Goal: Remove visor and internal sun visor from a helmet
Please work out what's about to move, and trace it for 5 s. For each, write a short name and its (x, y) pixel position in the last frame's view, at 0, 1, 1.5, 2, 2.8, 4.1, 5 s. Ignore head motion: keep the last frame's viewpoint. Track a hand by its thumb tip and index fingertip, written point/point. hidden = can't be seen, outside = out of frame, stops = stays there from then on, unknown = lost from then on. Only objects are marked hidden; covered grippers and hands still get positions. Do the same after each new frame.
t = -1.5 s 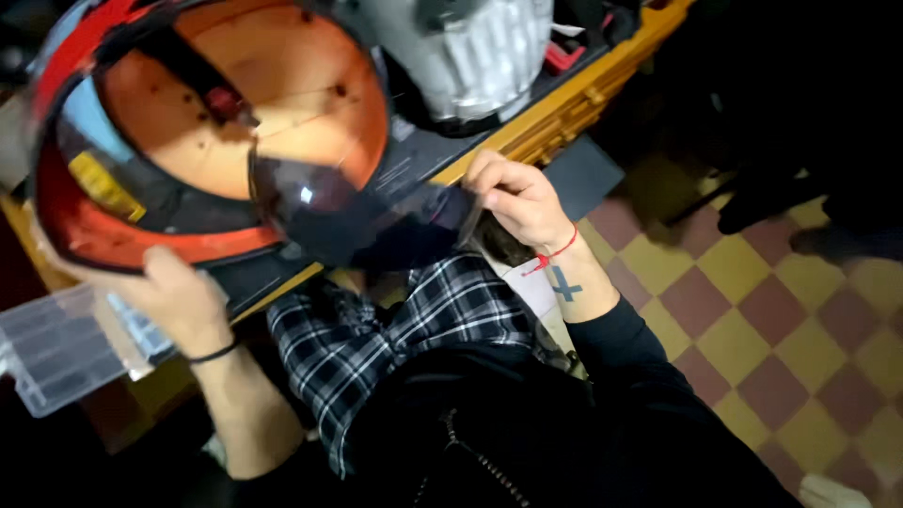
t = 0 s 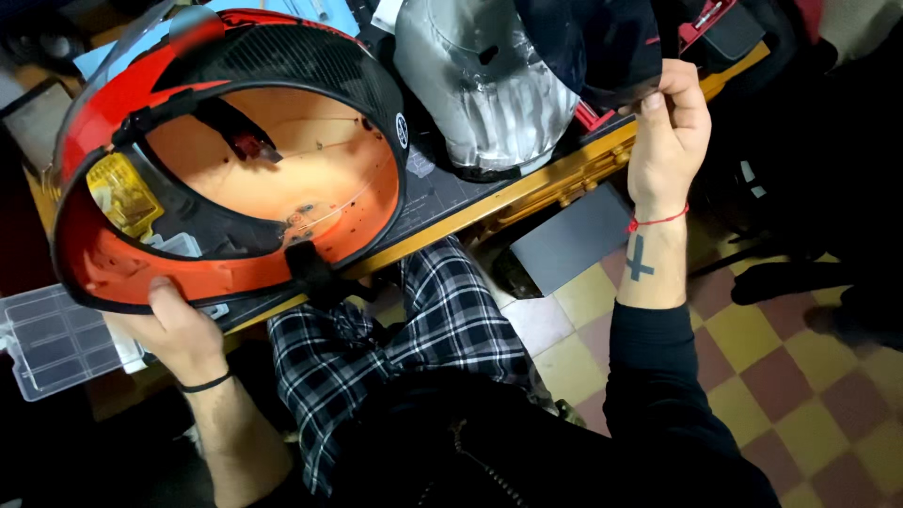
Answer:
red motorcycle helmet: (229, 167) (207, 175) (210, 177) (221, 169) (229, 187) (177, 215) (212, 204)
dark tinted sun visor: (593, 48) (618, 25) (618, 25) hidden hidden hidden hidden
clear helmet visor: (106, 59) (100, 63) (116, 50) (121, 64) (130, 95) hidden (49, 244)
left hand: (162, 282)/(91, 255) (147, 289)/(76, 265) (148, 283)/(77, 260) (135, 252)/(47, 263) (155, 310)/(41, 271) (69, 317)/outside (224, 291)/(77, 291)
right hand: (651, 93)/(643, 85) (672, 27)/(658, 20) (653, 40)/(661, 15) (465, 157)/(460, 132) (409, 178)/(373, 101) (277, 211)/(261, 206) (320, 127)/(299, 120)

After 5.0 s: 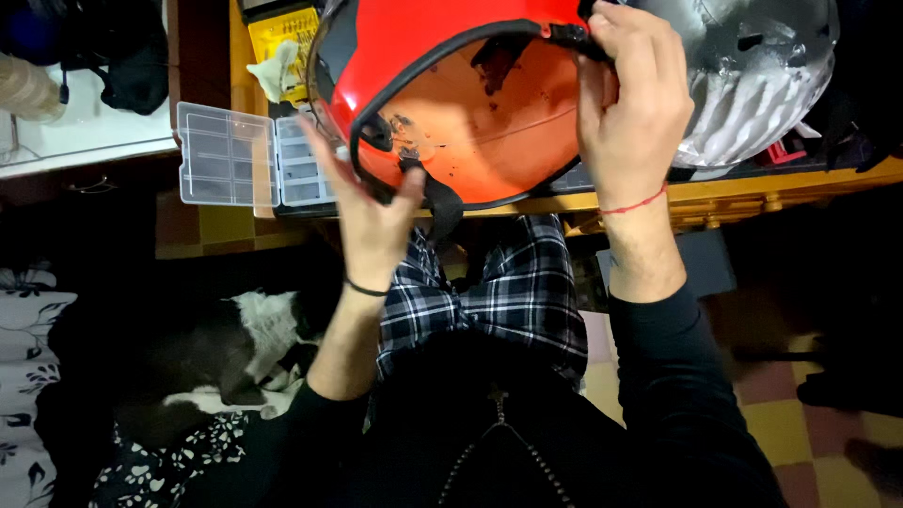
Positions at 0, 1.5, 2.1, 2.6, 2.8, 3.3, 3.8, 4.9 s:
red motorcycle helmet: (463, 85) (496, 76) (496, 64) (484, 66) (481, 63) (487, 47) (473, 45) (482, 87)
clear helmet visor: (325, 63) (418, 24) (509, 8) (540, 10) (542, 10) outside outside (553, 76)
left hand: (420, 172)/(300, 121) (454, 188)/(360, 97) (440, 146)/(411, 100) (474, 168)/(463, 115) (494, 201)/(461, 111) (488, 101)/outside (462, 122)/outside (494, 171)/outside
right hand: (602, 47)/(598, 31) (534, 137)/(549, 127) (549, 147)/(556, 152) (556, 140)/(545, 141) (550, 139)/(536, 143) (545, 156)/(538, 159) (628, 72)/(634, 13) (617, 146)/(618, 79)

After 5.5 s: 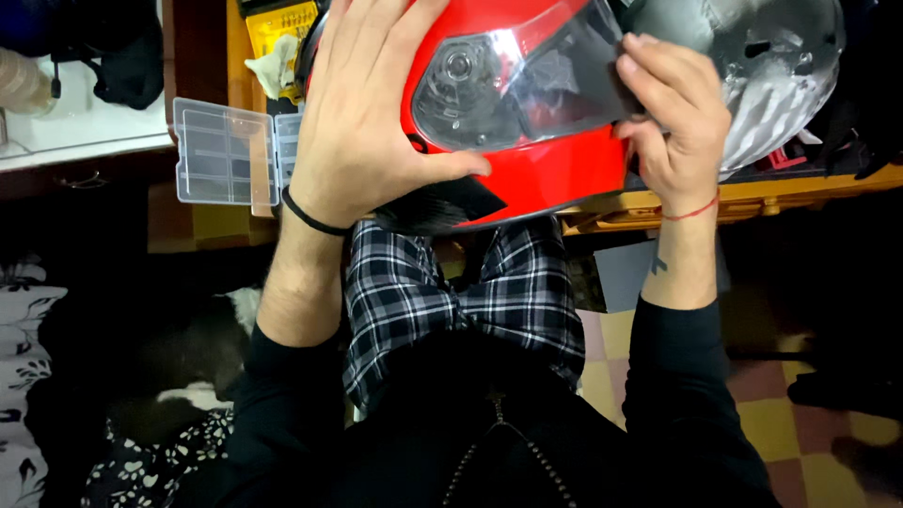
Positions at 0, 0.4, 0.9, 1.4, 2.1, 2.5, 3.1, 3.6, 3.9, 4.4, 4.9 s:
red motorcycle helmet: (473, 99) (470, 110) (459, 119) (462, 116) (458, 113) (460, 114) (465, 108) stops
clear helmet visor: (557, 82) (568, 76) (565, 67) (564, 81) (552, 70) (546, 75) (542, 91) (529, 119) (531, 122) (535, 119) (563, 63)
left hand: (502, 169)/outside (511, 175)/(448, 22) (499, 197)/(467, 80) (486, 224)/(439, 169) (491, 211)/(438, 159) (496, 177)/(454, 160) (514, 208)/(458, 155) (508, 216)/(459, 149) (518, 209)/(464, 153) (512, 205)/(460, 148) (505, 195)/(454, 150)
right hand: (621, 126)/(621, 61) (658, 76)/(646, 25) (659, 55)/outside (640, 93)/(623, 38) (575, 113)/(522, 99) (563, 110)/(509, 83) (496, 114)/(514, 58) (517, 157)/(488, 69) (519, 165)/(498, 74) (524, 154)/(502, 65) (574, 109)/(614, 139)

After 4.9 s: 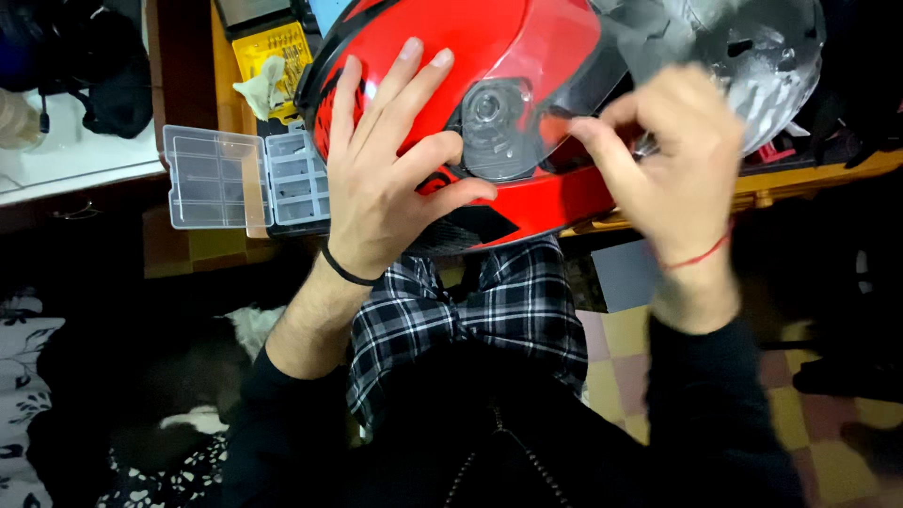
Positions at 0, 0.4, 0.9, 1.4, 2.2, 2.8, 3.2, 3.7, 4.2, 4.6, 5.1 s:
clear helmet visor: (553, 68) (546, 67) (548, 65) (539, 63) (543, 70) (540, 70) (544, 63) (539, 60) (547, 60) (549, 56) (535, 63)
left hand: (503, 202)/(449, 160) (498, 207)/(440, 169) (505, 191)/(444, 168) (498, 165)/(441, 165) (495, 176)/(441, 167) (483, 169)/(441, 172) (492, 173)/(439, 168) (491, 179)/(438, 159) (500, 179)/(440, 171) (484, 158)/(439, 166) (459, 158)/(425, 167)
right hand: (567, 113)/(608, 140) (577, 81)/(573, 107) (596, 70)/(575, 104) (569, 80)/(571, 86) (565, 104)/(579, 111) (572, 96)/(570, 106) (562, 104)/(552, 136) (555, 95)/(545, 135) (547, 105)/(547, 141) (550, 109)/(546, 142) (639, 39)/(611, 91)

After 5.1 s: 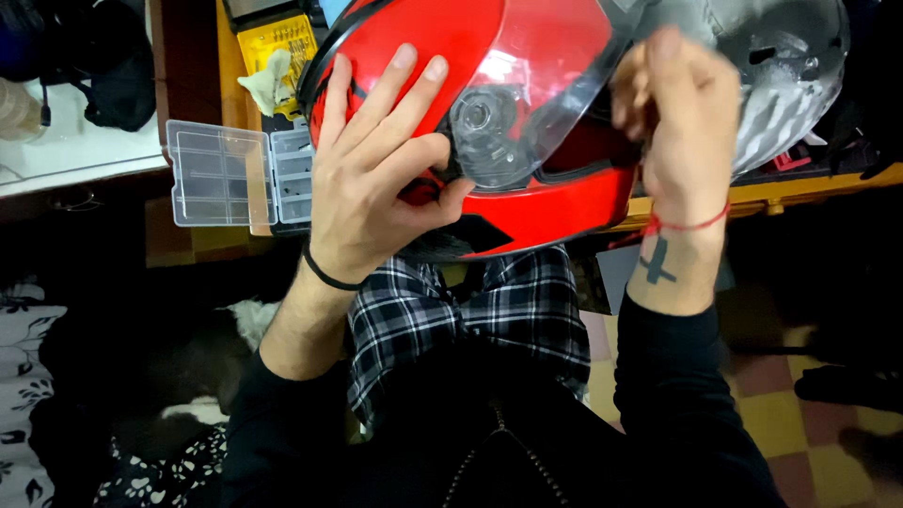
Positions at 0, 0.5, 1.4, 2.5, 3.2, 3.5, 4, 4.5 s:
clear helmet visor: (550, 68) (573, 83) (560, 73) (560, 76) (554, 71) (546, 67) (543, 65) (538, 62)
left hand: (469, 163)/(435, 172) (503, 186)/(447, 172) (489, 158)/(437, 169) (505, 206)/(443, 158) (492, 177)/(440, 161) (487, 173)/(437, 165) (482, 168)/(430, 170) (493, 178)/(436, 150)
right hand: (661, 47)/(628, 98) (657, 42)/(640, 76) (639, 59)/(610, 97) (620, 79)/(603, 135) (546, 144)/(542, 151) (559, 119)/(550, 135) (583, 91)/(570, 123) (551, 102)/(558, 159)

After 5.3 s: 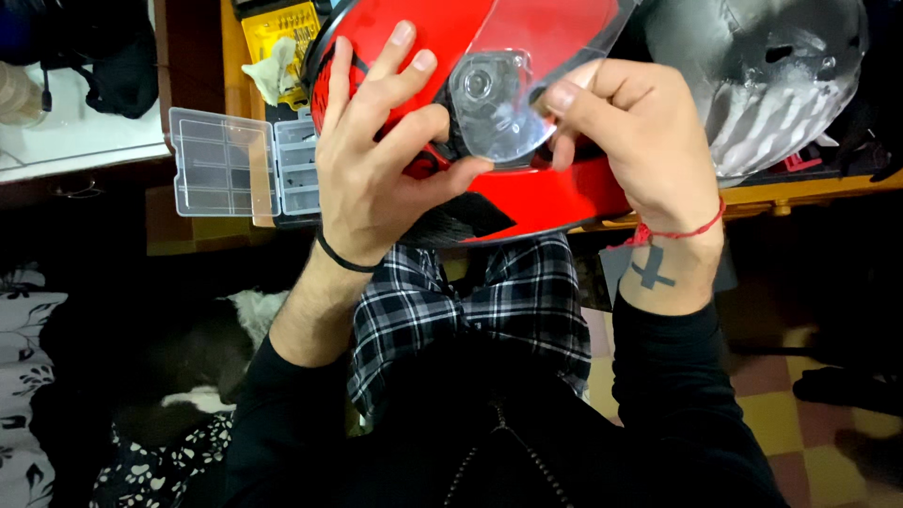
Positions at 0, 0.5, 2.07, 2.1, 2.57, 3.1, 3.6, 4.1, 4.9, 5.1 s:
clear helmet visor: (543, 42) (548, 40) (511, 93) (510, 93) (521, 102) (522, 106) (522, 102) (529, 78) (524, 105) (525, 102)
left hand: (496, 167)/(443, 131) (504, 164)/(447, 133) (498, 159)/(447, 137) (499, 159)/(448, 138) (501, 148)/(461, 148) (499, 153)/(463, 147) (496, 149)/(463, 143) (488, 153)/(453, 148) (500, 169)/(458, 143) (502, 159)/(459, 139)
right hand: (550, 85)/(539, 126) (561, 78)/(562, 152) (557, 157)/(481, 32) (557, 157)/(481, 32) (544, 155)/(501, 50) (551, 145)/(502, 55) (521, 151)/(496, 53) (558, 167)/(496, 17) (490, 199)/(498, 44) (483, 180)/(496, 34)

